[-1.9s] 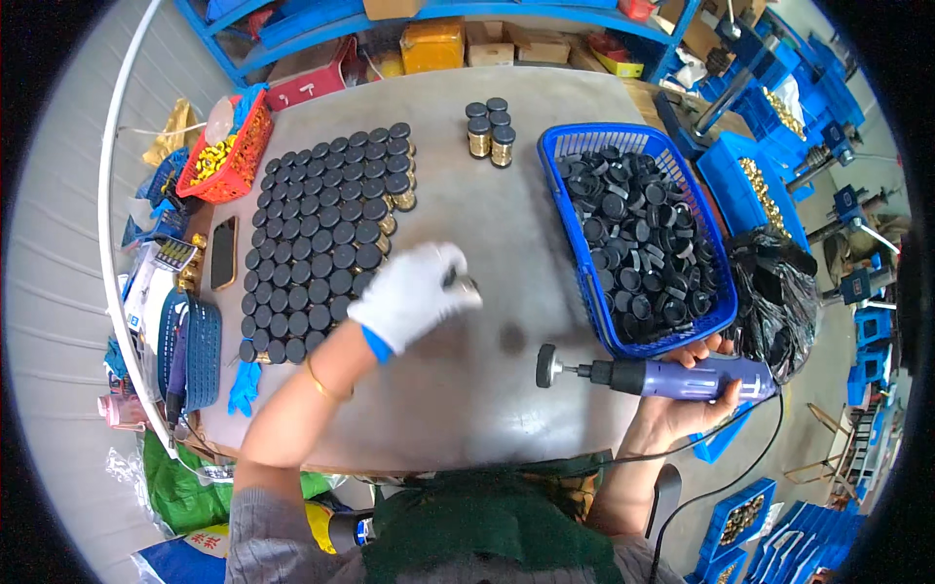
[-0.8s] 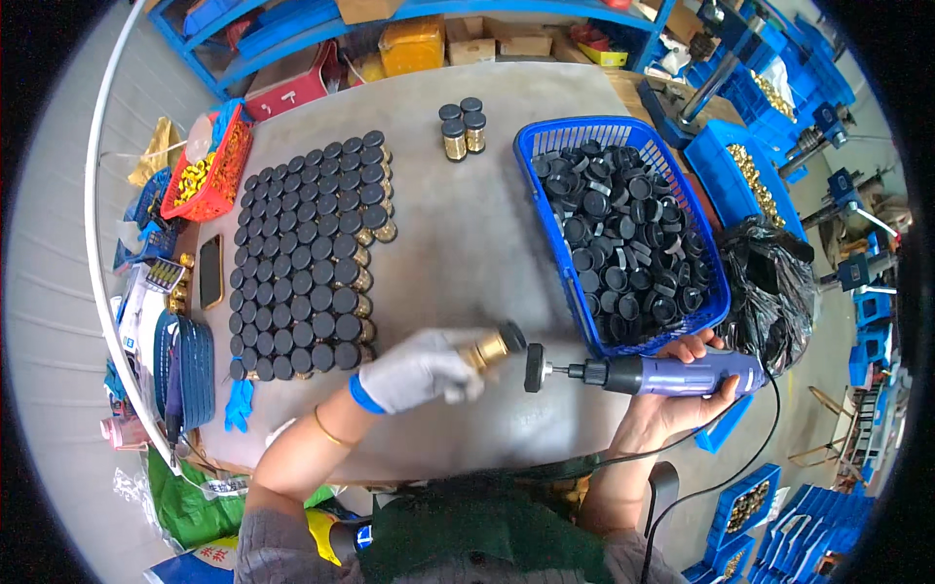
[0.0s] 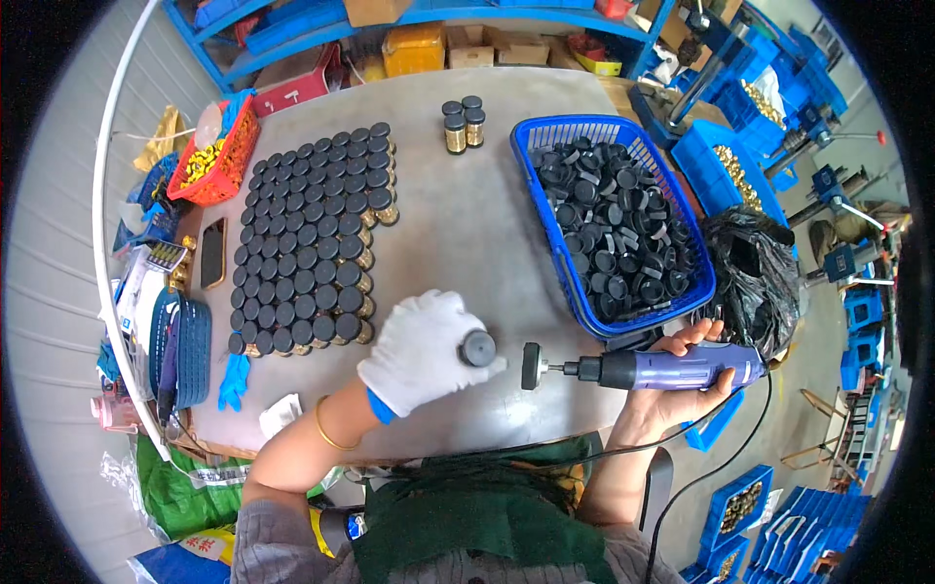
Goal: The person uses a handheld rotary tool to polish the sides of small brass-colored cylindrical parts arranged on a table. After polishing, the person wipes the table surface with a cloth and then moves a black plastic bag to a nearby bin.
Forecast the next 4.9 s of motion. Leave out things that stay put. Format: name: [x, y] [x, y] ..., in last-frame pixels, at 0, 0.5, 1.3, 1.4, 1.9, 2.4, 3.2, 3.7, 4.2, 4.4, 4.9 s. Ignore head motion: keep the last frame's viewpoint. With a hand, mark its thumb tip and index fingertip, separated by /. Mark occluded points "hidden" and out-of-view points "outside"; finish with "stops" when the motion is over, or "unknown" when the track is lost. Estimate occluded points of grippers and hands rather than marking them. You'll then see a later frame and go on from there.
purple rotary tool: [660, 368] [635, 368] [625, 354] [625, 353] [635, 348] [639, 368] [640, 367] [619, 365] [621, 361] [614, 355] [638, 347]
brass part with black caps: [476, 350] [485, 380] [375, 200] [378, 197] [375, 208] [371, 219] stops
brass part with black caps: [456, 133] [456, 133] [456, 133] [456, 133] [453, 151] [483, 385] [480, 384] [470, 374] [370, 222] [371, 225] [372, 235]
brass part with black caps: [451, 111] [451, 111] [451, 111] [451, 111] [451, 111] [451, 111] [451, 111] [451, 111] [451, 111] [451, 111] [439, 151]
left hand: [498, 363]/[469, 348] [495, 395]/[472, 380] [397, 232]/[397, 217] [403, 225]/[405, 209] [452, 148]/[444, 145] [491, 404]/[471, 386] [487, 409]/[483, 394] [490, 385]/[462, 363] [391, 254]/[390, 239] [435, 178]/[435, 152] [430, 154]/[434, 160]
right hand: [731, 373]/[716, 322] [707, 362]/[682, 332] [694, 346]/[676, 306] [694, 345]/[676, 305] [709, 344]/[689, 304] [715, 363]/[689, 327] [716, 365]/[694, 330] [692, 358]/[671, 323] [693, 353]/[674, 316] [690, 346]/[666, 308] [716, 347]/[692, 307]

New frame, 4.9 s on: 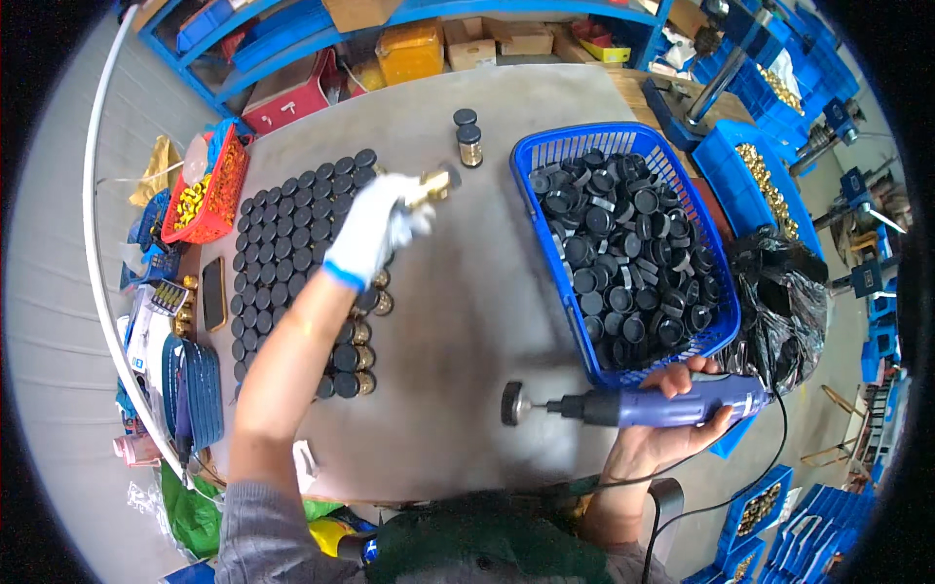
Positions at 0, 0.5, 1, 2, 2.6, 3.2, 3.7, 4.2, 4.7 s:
purple rotary tool: [652, 406] [648, 424] [669, 427] [638, 418] [614, 416] [662, 405] [632, 428] [650, 420] [618, 427]
brass part with black caps: [432, 185] [488, 437] [457, 405] [369, 326] stops
brass part with black caps: [469, 145] [469, 145] [469, 145] [469, 145] [468, 148] [479, 407] [478, 431] [471, 445] [469, 439]
left hand: [423, 188]/[430, 192] [502, 449]/[478, 433] [485, 413]/[463, 395] [425, 356]/[409, 344] [473, 180]/[471, 146] [486, 418]/[489, 415] [499, 443]/[477, 427] [484, 465]/[474, 448] [489, 448]/[465, 428]
right hand: [734, 411]/[715, 364] [725, 422]/[701, 384] [741, 433]/[727, 385] [712, 422]/[696, 380] [699, 408]/[671, 363] [743, 409]/[722, 368] [709, 426]/[687, 390] [724, 419]/[704, 384] [691, 422]/[671, 385]

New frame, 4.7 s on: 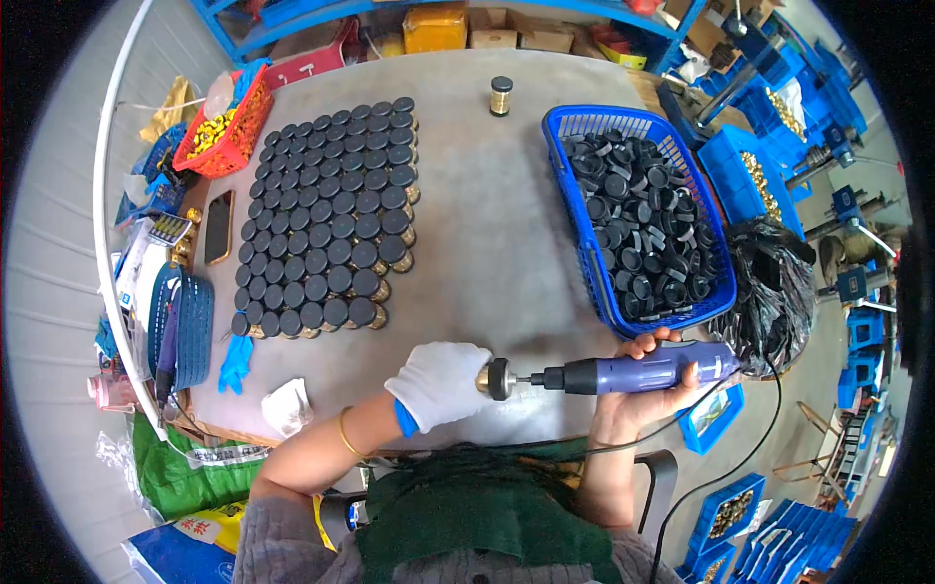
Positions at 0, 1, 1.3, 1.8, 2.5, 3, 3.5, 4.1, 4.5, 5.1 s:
purple rotary tool: [631, 374] [638, 367] [666, 355] [660, 385] [667, 388] [623, 398] [634, 403] [456, 402] [99, 375] [151, 345]
brass part with black caps: [484, 380] hidden hidden [396, 277] stops
brass part with black caps: [500, 96] [505, 95] [492, 184] [500, 389] [488, 405] [481, 411] [385, 301] [391, 304] stops
left hand: [502, 392]/[477, 372] [516, 105]/[505, 81] [484, 175]/[494, 178] [513, 402]/[486, 386] [495, 423]/[490, 411] [493, 422]/[476, 408] [416, 320]/[409, 307] [438, 454]/[440, 411] [129, 388]/[128, 378] [160, 343]/[150, 339]
right hand: [701, 369]/[681, 336] [716, 358]/[689, 317] [743, 360]/[723, 321] [733, 389]/[709, 351] [739, 391]/[720, 356] [689, 391]/[666, 360] [705, 397]/[690, 355] [468, 485]/[465, 373] [349, 572]/[312, 534] [367, 517]/[333, 481]

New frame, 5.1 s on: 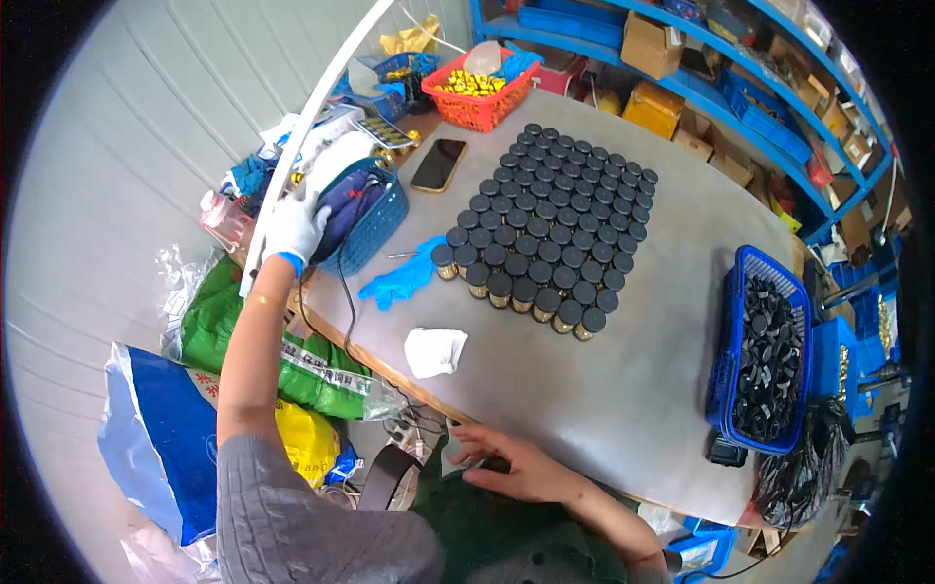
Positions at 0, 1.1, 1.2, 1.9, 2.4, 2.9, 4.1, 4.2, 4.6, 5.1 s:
blue basket of black caps: [763, 350] [765, 357] [764, 356] [759, 323] outside outside hidden hidden hidden hidden
white cloth: [435, 352] [435, 352] [435, 352] [435, 352] [435, 352] [435, 352] [435, 352] [435, 352] [435, 352] [577, 368]
small black object: [726, 451] [726, 451] [726, 451] [726, 451] hidden hidden [732, 445] [740, 441] [842, 450] hidden
left hand: [335, 214]/[323, 203] [719, 382]/[723, 354] [718, 383]/[725, 352] [707, 420]/[703, 320] outside outside unknown
right hand: [471, 481]/[456, 434] [767, 431]/[771, 427] [766, 432]/[771, 428] [789, 464]/[808, 434] [705, 414]/[705, 371] [677, 438]/[682, 419] [713, 456]/[734, 444] [713, 457]/[724, 451] [831, 453]/[830, 454] [612, 403]/[617, 381]

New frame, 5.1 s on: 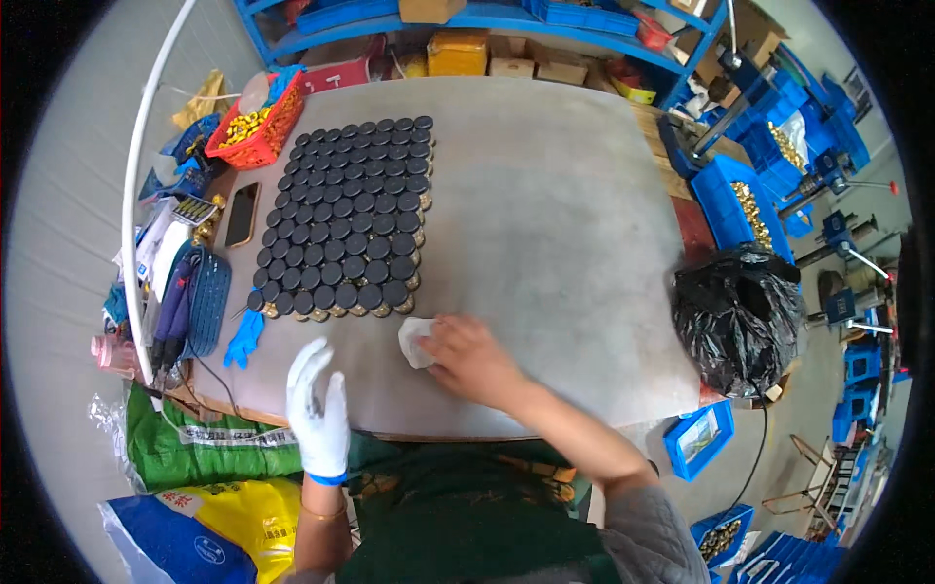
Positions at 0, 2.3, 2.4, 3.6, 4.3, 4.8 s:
white cloth: [418, 342] [394, 417] [362, 442] [380, 395] [484, 236] [471, 215]
left hand: [333, 382]/[324, 358] [388, 547]/[381, 528] [384, 546]/[377, 528] [366, 546]/[367, 538] [371, 545]/[373, 536] [402, 512]/[406, 506]
right hand: [452, 362]/[442, 341] [505, 383]/[515, 378] [504, 388]/[516, 382] [386, 429]/[376, 412] [500, 271]/[492, 263] [491, 230]/[476, 217]

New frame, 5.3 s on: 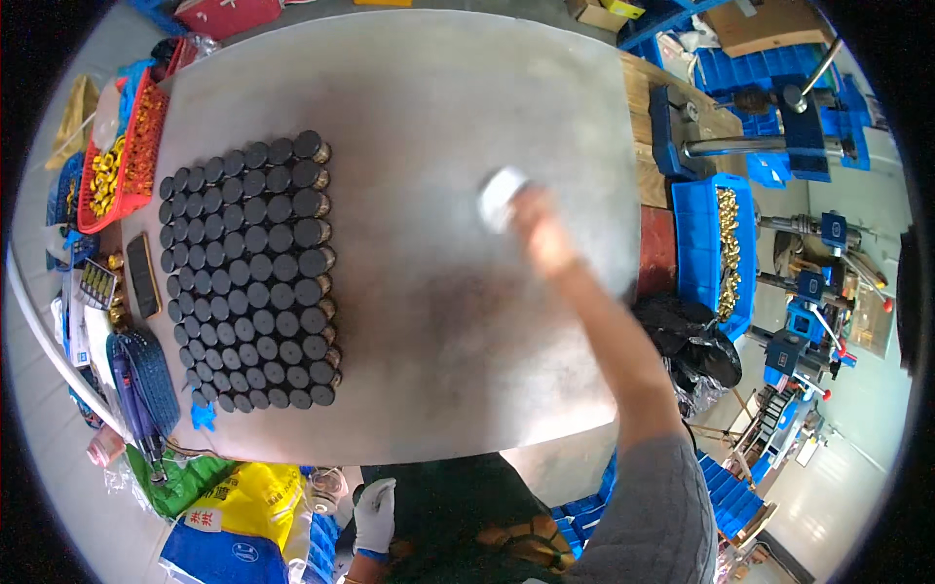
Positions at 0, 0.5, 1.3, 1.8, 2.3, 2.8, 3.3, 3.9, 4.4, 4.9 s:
white cloth: [501, 199] [526, 231] [341, 420] [252, 486] [198, 445] hidden hidden hidden hidden hidden
black plastic bag: [690, 350] [690, 350] [690, 350] [690, 350] [690, 350] [690, 350] [685, 353] [769, 377] [767, 377] [873, 412]
left hand: [390, 491]/[391, 484] [398, 485]/[401, 478] [326, 525]/[329, 517] [250, 521]/[248, 504] [207, 467]/[190, 456] [371, 448]/[364, 426] [645, 343]/[642, 320] [724, 385]/[712, 353] [770, 396]/[762, 393] [887, 398]/[867, 401]
right hand: [521, 225]/[514, 215] [513, 283]/[516, 274] [347, 440]/[344, 429] [257, 492]/[246, 477] [271, 481]/[267, 468] [640, 456]/[638, 448] [647, 393]/[648, 377] [731, 340]/[728, 332] [710, 409]/[703, 404] [837, 456]/[835, 444]

